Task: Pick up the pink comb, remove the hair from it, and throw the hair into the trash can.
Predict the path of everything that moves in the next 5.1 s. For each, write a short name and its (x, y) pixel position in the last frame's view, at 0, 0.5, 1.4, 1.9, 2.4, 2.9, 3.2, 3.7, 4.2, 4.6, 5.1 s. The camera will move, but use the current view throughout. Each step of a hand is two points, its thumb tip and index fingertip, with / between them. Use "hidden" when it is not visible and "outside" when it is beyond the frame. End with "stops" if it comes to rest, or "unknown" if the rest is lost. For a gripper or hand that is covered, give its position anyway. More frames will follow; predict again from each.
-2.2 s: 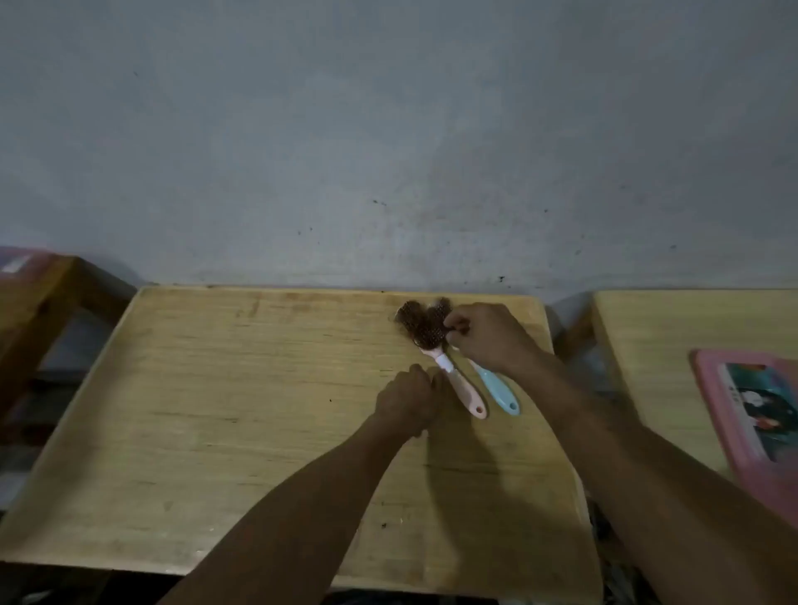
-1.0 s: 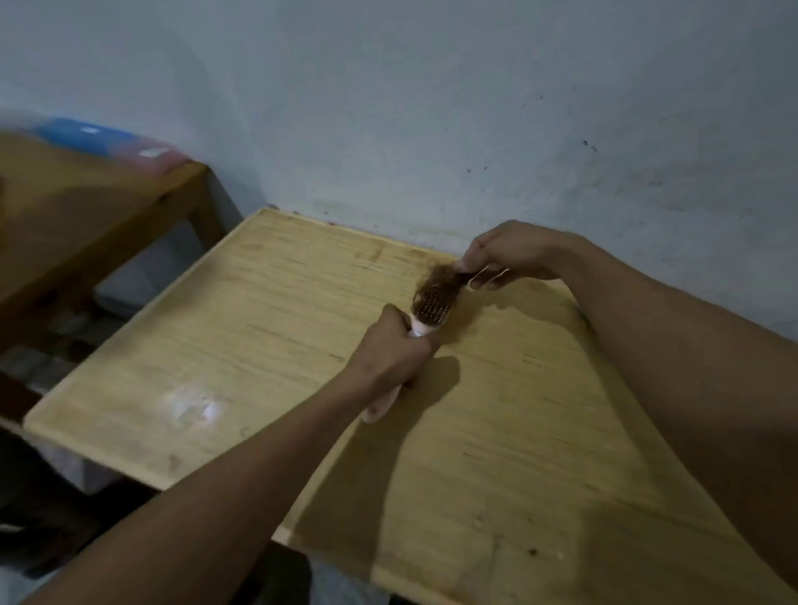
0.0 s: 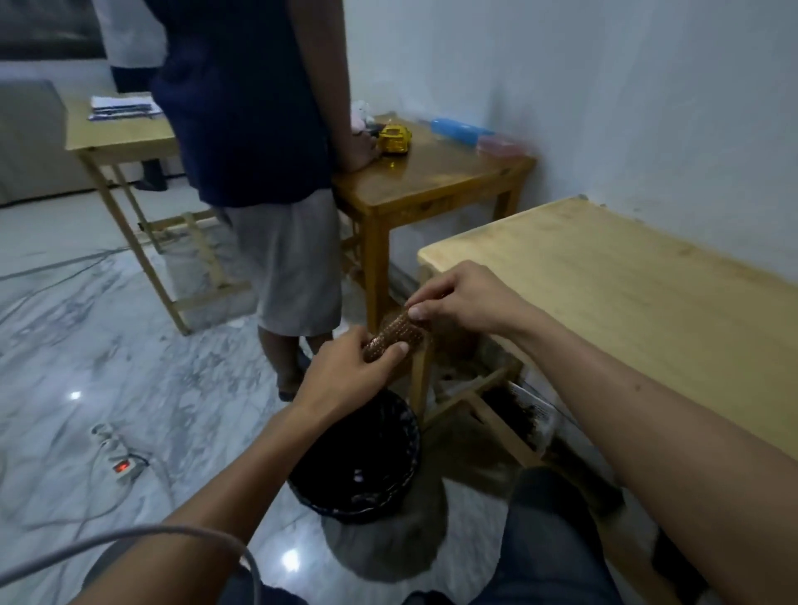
pink comb: (365, 354) (281, 439) (285, 426) (297, 406) (309, 408) (296, 407) (249, 426) (303, 401) (262, 414) (303, 401) (271, 398)
clump of brown hair: (399, 333) (316, 405) (318, 396) (321, 373) (324, 369) (326, 383) (363, 343) (321, 355) (316, 367) (333, 363) (313, 364)
left hand: (406, 339)/(381, 353) (321, 414)/(292, 441) (316, 406)/(284, 421) (330, 390)/(294, 401) (317, 403)/(319, 394) (302, 415)/(307, 407) (255, 432)/(262, 427) (310, 397)/(310, 394) (265, 407)/(270, 412) (306, 400)/(309, 399) (272, 391)/(276, 393)
right hand: (410, 311)/(405, 305) (354, 338)/(355, 343) (334, 381)/(348, 397) (389, 343)/(389, 354) (343, 363)/(353, 376) (342, 384)/(351, 396) (375, 333)/(380, 343) (367, 357)/(373, 352) (369, 360)/(369, 370) (348, 351)/(356, 351) (368, 374)/(367, 380)

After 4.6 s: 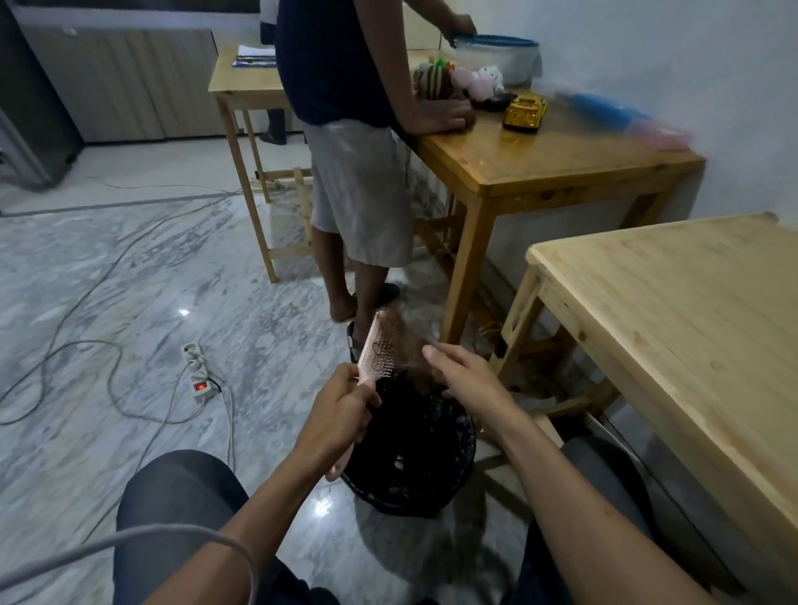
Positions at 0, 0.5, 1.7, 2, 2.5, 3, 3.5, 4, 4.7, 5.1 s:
pink comb: (365, 383) (335, 370) (357, 357) (373, 365) (362, 361) (321, 344) (373, 361) (357, 358) (361, 347) (366, 347)
clump of brown hair: (405, 351) (384, 346) (402, 345) (407, 357) (400, 370) (394, 383) (412, 370) (412, 405) (413, 385) (408, 376)
left hand: (369, 383)/(372, 382) (338, 363)/(340, 367) (362, 356)/(364, 360) (375, 367)/(384, 365) (365, 359)/(368, 362) (325, 340)/(330, 338) (379, 359)/(382, 359) (363, 357)/(365, 357) (365, 342)/(369, 344) (370, 346)/(377, 344)
right hand: (424, 342)/(432, 343) (440, 372)/(437, 378) (422, 347)/(428, 339) (418, 346)/(416, 363) (418, 355)/(423, 347) (421, 362)/(415, 376) (416, 330)/(414, 334) (432, 352)/(437, 349) (432, 334)/(431, 352) (438, 320)/(444, 302)

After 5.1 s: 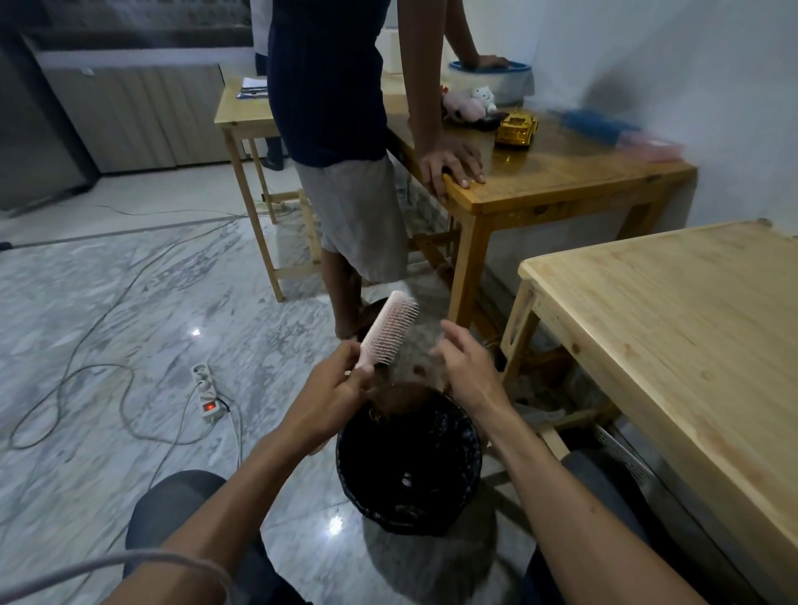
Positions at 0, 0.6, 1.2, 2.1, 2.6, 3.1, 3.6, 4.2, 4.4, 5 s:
pink comb: (364, 365) (367, 361) (362, 369) (364, 373) (362, 376) (354, 379) (363, 384) (354, 379) (346, 378) (389, 341)
clump of brown hair: (407, 393) (428, 426) (402, 439) hidden hidden hidden hidden hidden hidden hidden
left hand: (368, 365)/(374, 362) (366, 363)/(368, 357) (366, 368)/(364, 362) (367, 368)/(370, 369) (364, 376)/(364, 370) (355, 379)/(349, 377) (366, 385)/(361, 380) (354, 382)/(355, 370) (346, 381)/(345, 370) (392, 358)/(389, 349)
right hand: (434, 338)/(441, 319) (420, 334)/(416, 367) (420, 362)/(420, 338) (415, 362)/(411, 351) (421, 356)/(417, 372) (461, 332)/(450, 334) (474, 329)/(460, 322) (420, 371)/(417, 381) (427, 397)/(417, 395) (419, 299)/(417, 303)

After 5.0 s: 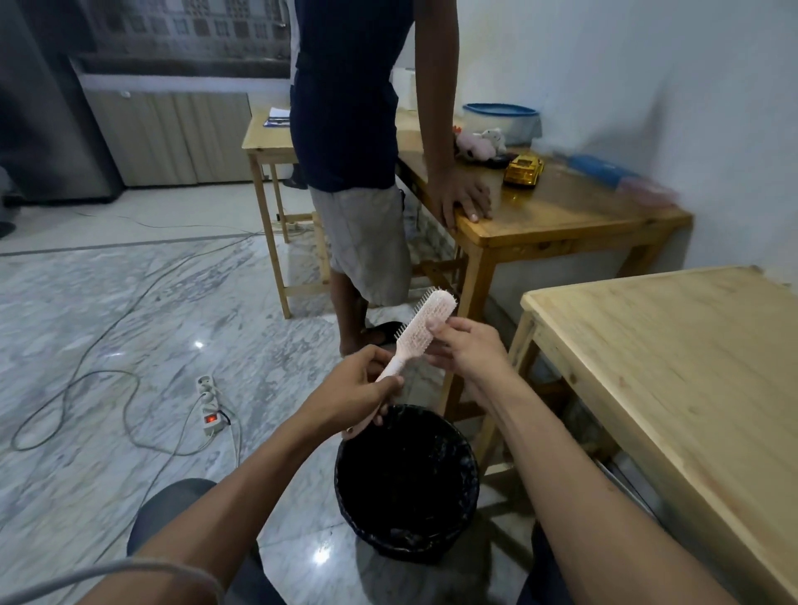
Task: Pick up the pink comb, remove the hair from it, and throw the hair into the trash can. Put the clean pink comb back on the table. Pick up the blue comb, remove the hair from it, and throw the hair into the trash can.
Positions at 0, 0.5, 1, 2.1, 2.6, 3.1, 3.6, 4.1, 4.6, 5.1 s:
pink comb: (398, 361) (556, 295) outside outside outside outside outside outside outside hidden
light blue comb: hidden hidden outside hidden hidden hidden outside (558, 360) (359, 430) (355, 442)
clump of brown hair: hidden hidden outside hidden hidden hidden outside (593, 314) (387, 388) (389, 409)
left hand: (399, 377)/(397, 368) (545, 322)/(542, 295) (792, 380)/(769, 373) outside unknown
right hand: (428, 323)/(426, 326) (606, 255)/(603, 265) outside outside outside outside outside (622, 291)/(627, 296) (433, 362)/(433, 373) (447, 367)/(441, 377)

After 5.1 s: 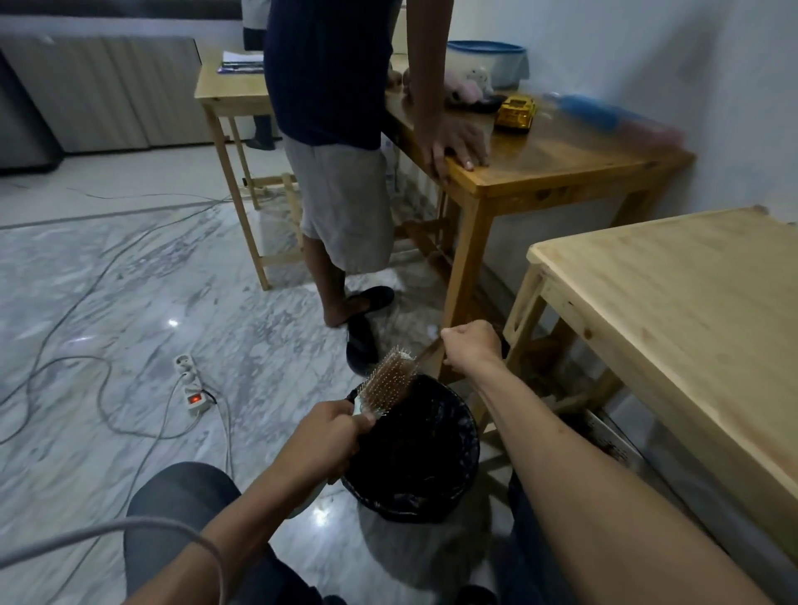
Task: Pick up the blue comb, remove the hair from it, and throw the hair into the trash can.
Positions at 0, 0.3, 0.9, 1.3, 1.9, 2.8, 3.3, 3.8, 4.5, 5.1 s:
light blue comb: (358, 418) (362, 413) (367, 413) (351, 429) (359, 421) (359, 387) (340, 374) (375, 357) (349, 360) (370, 354)
clump of brown hair: (391, 379) (388, 376) (397, 377) (378, 393) (387, 387) (384, 358) (374, 350) (401, 341) (410, 353) (412, 356)
left hand: (370, 417)/(351, 428) (372, 414)/(362, 425) (381, 413)/(369, 429) (360, 434)/(347, 445) (365, 425)/(358, 433) (363, 389)/(354, 399) (341, 378)/(347, 380) (379, 355)/(373, 367) (354, 358)/(346, 372) (379, 348)/(377, 358)
right hand: (446, 330)/(441, 341) (410, 339)/(414, 363) (440, 327)/(446, 335) (443, 349)/(446, 363) (422, 375)/(422, 383) (411, 362)/(412, 375) (423, 349)/(427, 368) (439, 337)/(437, 345) (446, 366)/(439, 376) (417, 352)/(416, 368)

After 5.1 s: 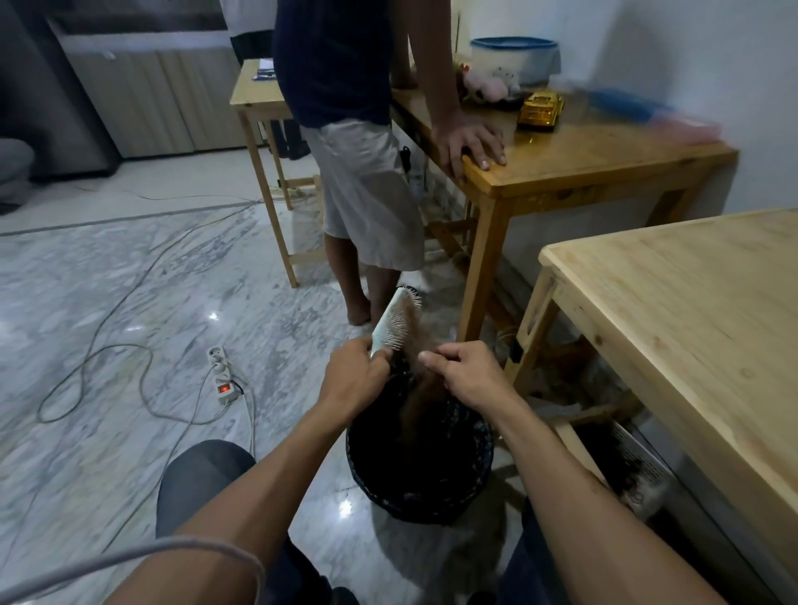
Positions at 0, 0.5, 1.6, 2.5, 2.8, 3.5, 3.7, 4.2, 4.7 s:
light blue comb: (377, 352) (373, 358) (392, 350) (392, 343) (384, 347) (387, 343) (390, 343) (352, 347) (388, 339)
clump of brown hair: (418, 355) (414, 361) (420, 385) (423, 389) (435, 409) (399, 403) (422, 409) (442, 416) hidden
left hand: (385, 347)/(383, 356) (380, 350)/(372, 360) (395, 352)/(397, 344) (390, 355)/(393, 333) (377, 363)/(382, 338) (389, 354)/(387, 338) (387, 353)/(385, 340) (348, 362)/(347, 349) (382, 351)/(383, 335)
right hand: (422, 352)/(421, 367) (438, 352)/(443, 341) (429, 341)/(425, 353) (429, 316)/(423, 322) (436, 333)/(428, 344) (420, 336)/(414, 328) (415, 336)/(412, 349) (439, 344)/(431, 358) (423, 316)/(421, 335)

